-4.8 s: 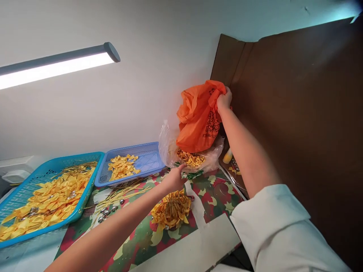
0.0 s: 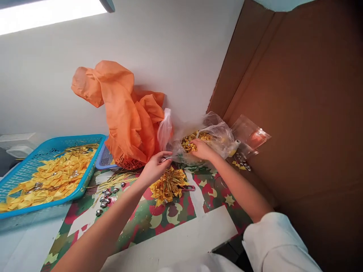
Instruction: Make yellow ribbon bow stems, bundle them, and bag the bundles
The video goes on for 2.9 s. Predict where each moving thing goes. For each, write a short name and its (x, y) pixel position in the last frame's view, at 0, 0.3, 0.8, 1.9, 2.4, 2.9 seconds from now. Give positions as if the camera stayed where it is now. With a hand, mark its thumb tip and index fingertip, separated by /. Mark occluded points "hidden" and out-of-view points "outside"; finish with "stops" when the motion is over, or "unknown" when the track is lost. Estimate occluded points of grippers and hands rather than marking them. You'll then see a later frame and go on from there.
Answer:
small yellow ribbon bow: hidden hidden hidden (191, 157) (197, 147) (148, 211)
short white tie strip: hidden hidden (96, 207) hidden (80, 217) hidden
left hand: (173, 159)/(172, 154) (150, 160)/(153, 160) (104, 194)/(111, 183) unknown
right hand: (193, 153)/(191, 143) (191, 156)/(186, 147) (189, 150)/(190, 150) (186, 151)/(191, 154) (193, 145)/(197, 147) (182, 160)/(180, 160)

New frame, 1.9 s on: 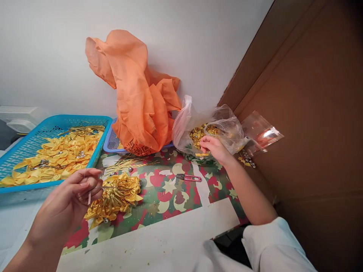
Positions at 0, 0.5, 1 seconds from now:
small yellow ribbon bow: (204, 148) (208, 139) (156, 196)
right hand: (199, 141)/(203, 145) (204, 137)/(207, 139) (191, 150)/(189, 150)

